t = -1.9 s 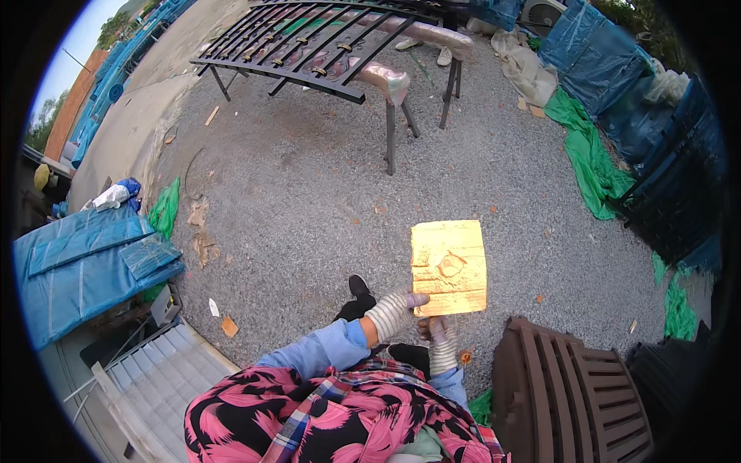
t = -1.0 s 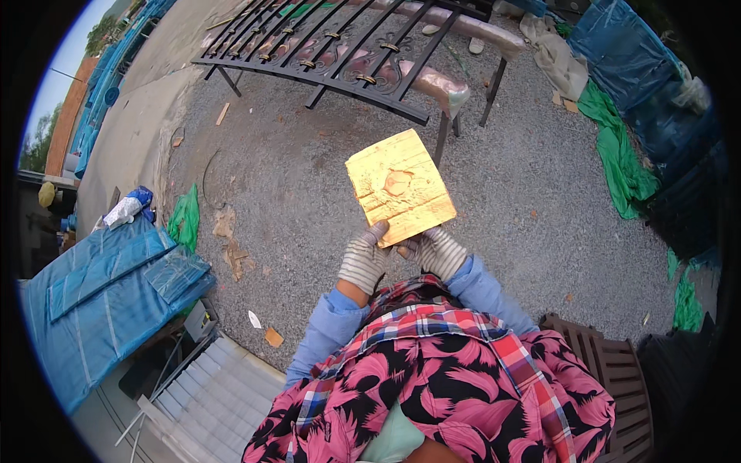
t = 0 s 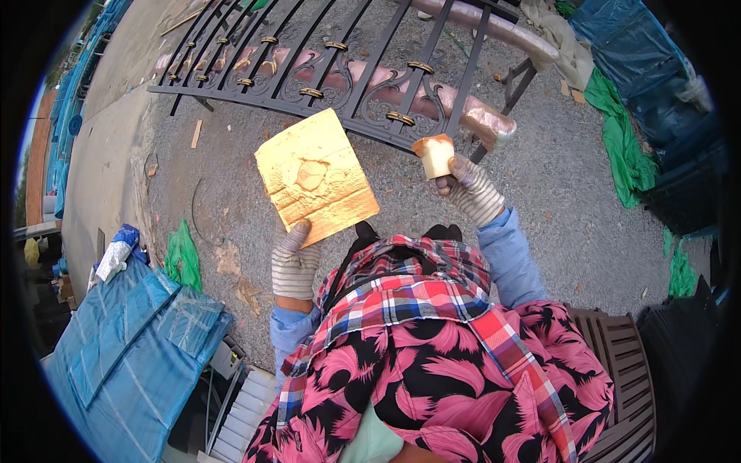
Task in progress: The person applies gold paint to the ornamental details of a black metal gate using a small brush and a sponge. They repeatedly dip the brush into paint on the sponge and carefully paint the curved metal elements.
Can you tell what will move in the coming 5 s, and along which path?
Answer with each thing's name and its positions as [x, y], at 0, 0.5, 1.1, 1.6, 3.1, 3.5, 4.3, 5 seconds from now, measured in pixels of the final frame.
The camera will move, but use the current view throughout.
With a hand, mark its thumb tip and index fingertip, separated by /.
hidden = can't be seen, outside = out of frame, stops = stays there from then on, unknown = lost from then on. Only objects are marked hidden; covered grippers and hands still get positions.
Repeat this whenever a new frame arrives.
gold paint-covered cardboard palette: [315, 177] [287, 135] [272, 105] [286, 95] [291, 110] [282, 108] [226, 63] [231, 58]
small sponge with gold-stained tip: [435, 155] [402, 151] [386, 101] [422, 127] [312, 109] [344, 112] [432, 105] [394, 93]
left hand: [305, 223]/[299, 196] [264, 173]/[271, 151] [248, 136]/[257, 118] [255, 119]/[273, 103] [258, 129]/[283, 114] [249, 128]/[269, 112] [202, 89]/[210, 80] [207, 79]/[214, 75]
right hand: [458, 163]/[437, 160] [412, 169]/[407, 145] [406, 102]/[382, 101] [437, 135]/[429, 123] [316, 126]/[320, 97] [348, 128]/[357, 101] [424, 111]/[438, 105] [386, 103]/[403, 94]

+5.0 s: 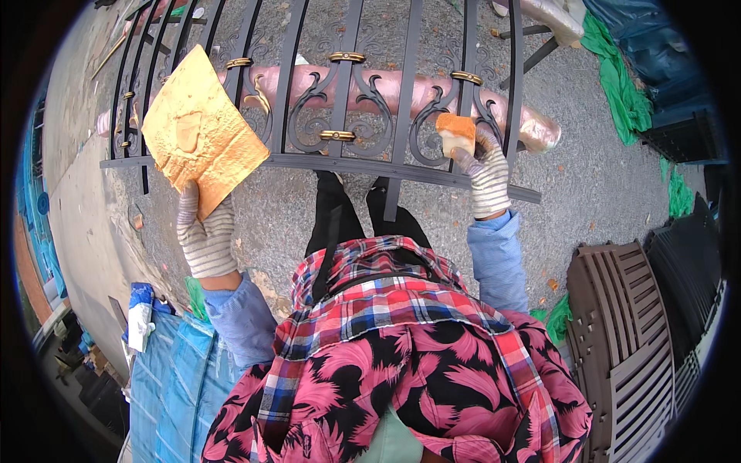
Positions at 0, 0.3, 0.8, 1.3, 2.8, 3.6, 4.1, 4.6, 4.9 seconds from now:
gold paint-covered cardboard palette: [201, 131] [202, 139] [193, 112] [198, 102] [195, 103] [187, 105] [191, 99] stops
small sponge with gold-stained tip: [456, 133] [391, 127] [328, 109] [328, 103] [334, 98] [345, 78] [349, 124] stops
left hand: [186, 188]/[187, 165] [189, 192]/[191, 171] [170, 156]/[178, 137] [172, 132]/[182, 119] [170, 134]/[179, 121] [161, 138]/[170, 125] [161, 132]/[172, 119] [163, 129]/[174, 116] unknown
right hand: [453, 152]/[465, 131] [394, 144]/[407, 118] [329, 123]/[341, 100] [330, 115]/[334, 98] [342, 106]/[340, 89] [350, 90]/[352, 73] [342, 132]/[360, 125] [337, 129]/[354, 119] [337, 130]/[356, 123]

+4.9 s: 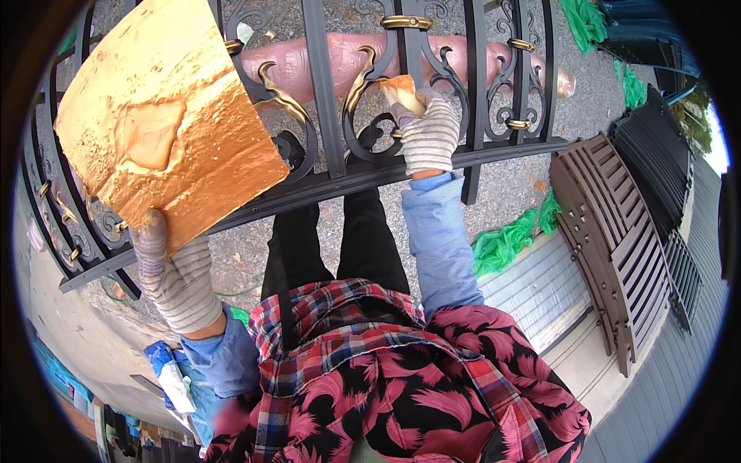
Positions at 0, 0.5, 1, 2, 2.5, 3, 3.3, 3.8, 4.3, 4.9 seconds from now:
gold paint-covered cardboard palette: [169, 128] [165, 134] [166, 133] [167, 136] [166, 128] [185, 113] [171, 124] [169, 129] [168, 128] [173, 131]
small sponge with gold-stained tip: [403, 94] [380, 97] [372, 99] [370, 93] [372, 98] [455, 88] [424, 83] [427, 74] [408, 62] [401, 77]
right hand: [396, 108]/[417, 96] [376, 111]/[393, 94] [378, 113]/[386, 93] [378, 108]/[383, 88] [383, 110]/[384, 89] [450, 102]/[465, 87] [426, 100]/[436, 81] [425, 90]/[439, 69] [407, 75]/[423, 57] [402, 93]/[412, 74]

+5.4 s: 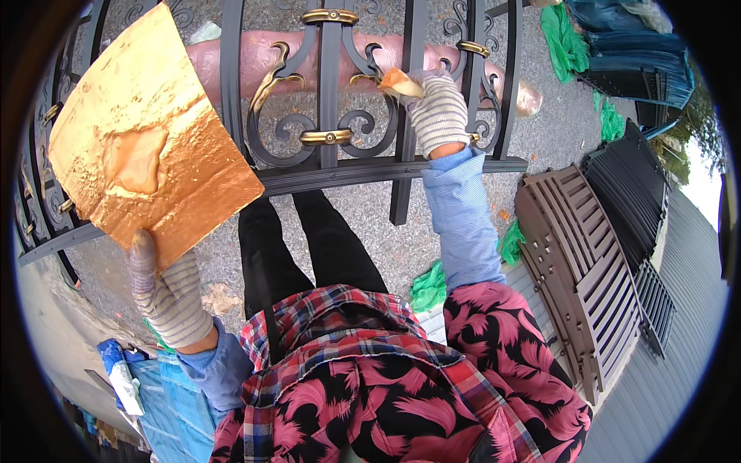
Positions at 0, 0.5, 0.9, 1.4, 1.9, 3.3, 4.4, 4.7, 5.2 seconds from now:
gold paint-covered cardboard palette: [149, 144] [155, 148] [155, 141] [132, 138] [140, 129] [137, 129] [145, 136] [147, 138] [134, 135]
small sponge with gold-stained tip: [401, 84] [396, 56] [404, 54] [380, 28] [389, 81] [397, 92] [395, 87] [384, 78] [352, 76]
left hand: [137, 244]/[140, 205] [144, 246]/[145, 209] [143, 239]/[143, 204] [117, 238]/[121, 201] [120, 228]/[124, 190] [115, 227]/[120, 190] [129, 237]/[135, 201] [132, 241]/[136, 206] [119, 230]/[120, 193]
right hand: [404, 93]/[410, 77] [406, 64]/[402, 48] [418, 61]/[406, 41] [393, 38]/[388, 16] [390, 91]/[399, 76] [400, 104]/[407, 87] [401, 97]/[405, 84] [384, 93]/[395, 76] [359, 83]/[366, 60]

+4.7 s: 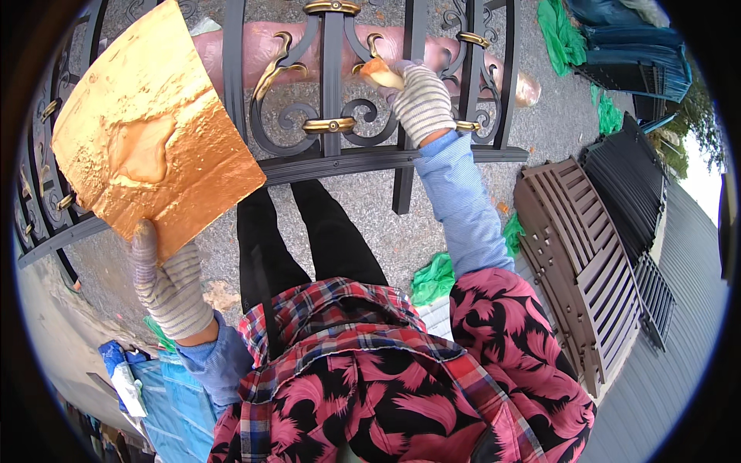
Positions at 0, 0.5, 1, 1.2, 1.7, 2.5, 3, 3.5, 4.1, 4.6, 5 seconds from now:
gold paint-covered cardboard palette: [154, 134] [141, 132] [157, 144] [173, 135] [253, 129] [392, 125] [432, 110] [429, 103] [413, 105] stops
small sponge with gold-stained tip: [381, 74] [350, 73] [372, 31] [365, 31] [371, 96] [535, 166] [522, 118] [513, 113] [499, 110] [498, 117] [495, 87]
left hand: [140, 232]/[143, 199] [127, 222]/[127, 188] [151, 230]/[143, 196] [164, 222]/[155, 191] [242, 203]/[232, 165] [380, 207]/[347, 154] [432, 174]/[399, 138] [428, 160]/[397, 129] [414, 166]/[381, 133] stops
right hand: [381, 89]/[392, 72] [357, 80]/[364, 58] [375, 40]/[381, 21] [366, 42]/[377, 27] [379, 123]/[387, 78] [529, 177]/[543, 162] [520, 129]/[531, 117] [509, 123]/[518, 112] [501, 119]/[507, 108] [501, 121]/[506, 109] [500, 87]/[501, 77]

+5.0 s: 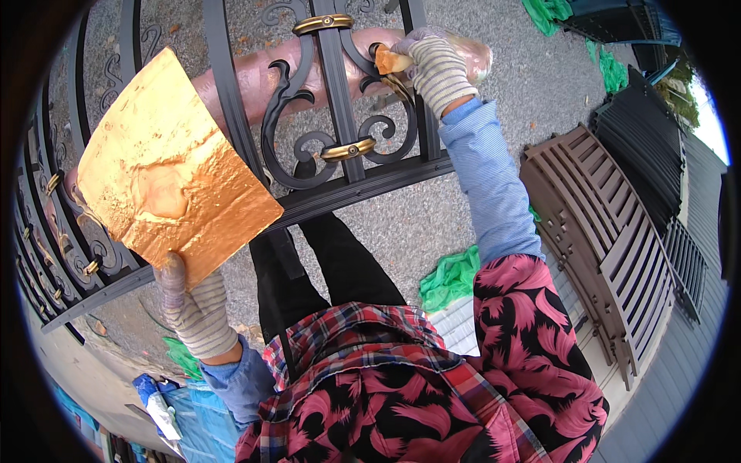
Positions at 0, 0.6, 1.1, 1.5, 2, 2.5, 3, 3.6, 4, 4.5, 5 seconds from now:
gold paint-covered cardboard palette: [174, 174] [174, 171] [174, 169] [174, 167] [177, 162] [179, 158] [178, 146] [180, 146] [176, 147] [174, 147] [170, 150]
small sponge with gold-stained tip: [393, 60] [396, 53] [384, 44] [368, 91] [401, 91] [431, 95] [431, 110] [423, 137] [426, 135] [403, 118] [418, 128]
right hand: [399, 58]/[399, 43] [405, 53]/[396, 34] [401, 46]/[392, 28] [376, 109]/[388, 87] [393, 104]/[409, 87] [428, 106]/[444, 87] [430, 125]/[443, 111] [422, 147]/[436, 135] [422, 145]/[438, 132] [401, 133]/[419, 117] [409, 143]/[431, 124]

